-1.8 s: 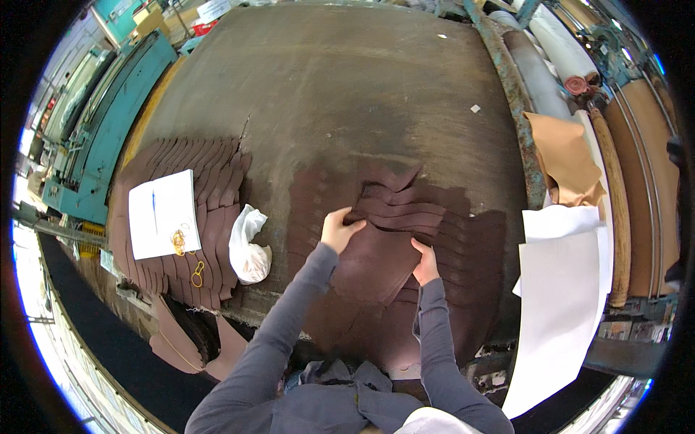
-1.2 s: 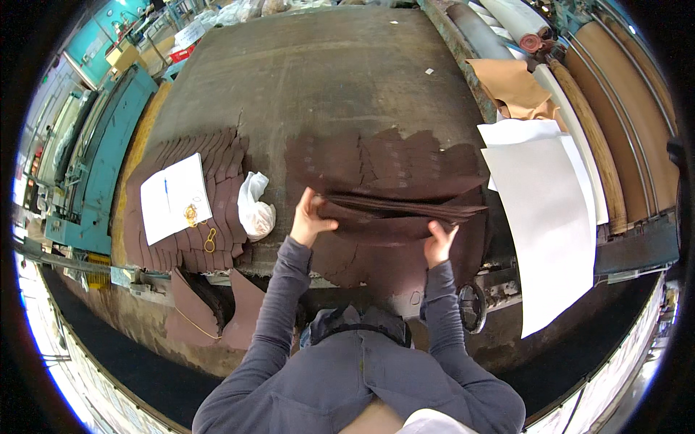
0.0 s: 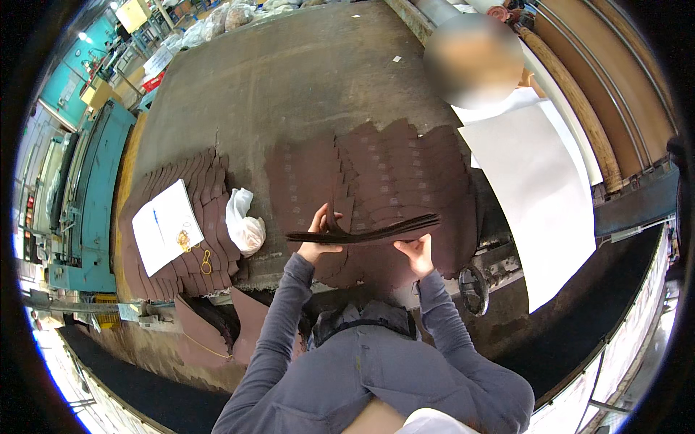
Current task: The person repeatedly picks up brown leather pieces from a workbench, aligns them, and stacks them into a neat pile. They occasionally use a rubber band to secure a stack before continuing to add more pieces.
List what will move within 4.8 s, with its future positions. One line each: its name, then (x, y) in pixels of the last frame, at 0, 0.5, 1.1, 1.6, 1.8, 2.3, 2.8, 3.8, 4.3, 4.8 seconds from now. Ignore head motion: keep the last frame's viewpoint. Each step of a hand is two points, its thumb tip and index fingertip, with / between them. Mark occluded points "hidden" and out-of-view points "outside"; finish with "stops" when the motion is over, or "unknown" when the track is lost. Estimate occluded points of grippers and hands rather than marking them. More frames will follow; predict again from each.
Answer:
stack of brown leather pieces: (367, 234) (347, 222) (336, 230) (334, 230) (338, 228) (334, 232) (336, 260) hidden hidden hidden
stack of brown leather pieces: hidden (420, 192) (416, 198) (399, 188) (396, 185) (399, 157) (366, 231) (327, 234) stops
stack of brown leather pieces: hidden hidden hidden hidden hidden hidden hidden (414, 166) (388, 176) (376, 178)
left hand: (343, 250)/(330, 204) (334, 234)/(329, 229) (320, 247)/(319, 245) (319, 246)/(317, 243) (323, 245)/(322, 241) (318, 243)/(313, 241) (343, 238)/(323, 194) (303, 263)/(301, 262) (303, 260)/(299, 261) (299, 257)/(298, 260)
right hand: (394, 245)/(400, 229) (426, 192)/(430, 178) (447, 207)/(465, 205) (422, 201)/(427, 193) (419, 196)/(423, 187) (417, 177)/(419, 164) (387, 233)/(389, 212) (432, 159)/(436, 159) (426, 168)/(428, 164) (402, 178)/(415, 175)

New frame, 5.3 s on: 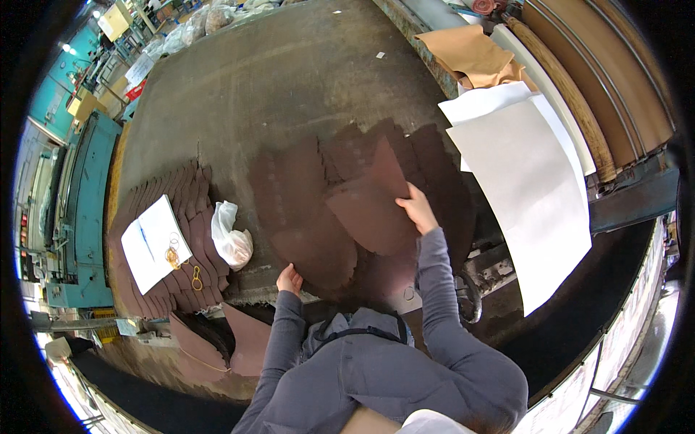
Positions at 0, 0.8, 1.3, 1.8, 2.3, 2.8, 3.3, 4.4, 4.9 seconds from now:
stack of brown leather pieces: (375, 208) (393, 216) (395, 209) (380, 201) (338, 250) (336, 241) (319, 238) (372, 274) (380, 234)
left hand: (289, 263)/(291, 264) (294, 257)/(295, 259) (296, 258)/(296, 258) (336, 242)/(309, 215) (317, 273)/(287, 238) (311, 253)/(302, 256) (298, 261)/(298, 248) (347, 287)/(310, 231) (356, 251)/(341, 224)
right hand: (397, 199)/(398, 182) (416, 205)/(427, 194) (410, 195)/(413, 184) (404, 217)/(405, 204) (364, 251)/(368, 229) (365, 224)/(374, 219) (340, 244)/(341, 227) (399, 274)/(414, 227) (406, 245)/(421, 232)

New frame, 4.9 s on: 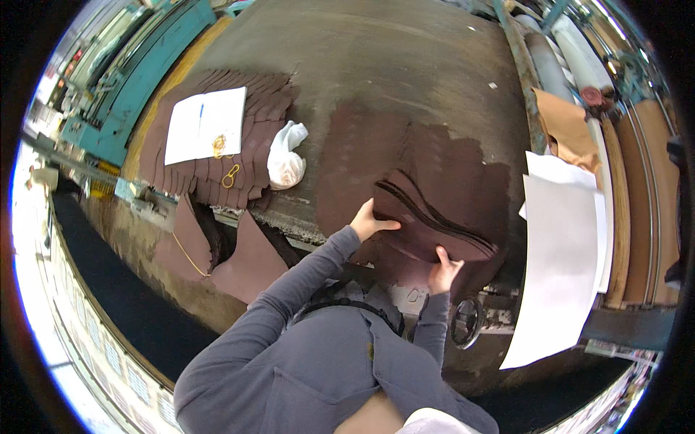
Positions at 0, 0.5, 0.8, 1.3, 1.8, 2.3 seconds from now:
stack of brown leather pieces: (424, 228) (418, 231) (292, 255) (272, 267) (289, 268) (286, 272)
left hand: (397, 230)/(395, 201) (393, 228)/(377, 196) (233, 260)/(242, 258) (232, 294)/(248, 286) (247, 286)/(254, 273) (252, 289)/(260, 275)
right hand: (440, 249)/(456, 245) (440, 238)/(449, 224) (309, 221)/(328, 195) (285, 235)/(298, 232) (301, 218)/(300, 228) (282, 213)/(292, 218)

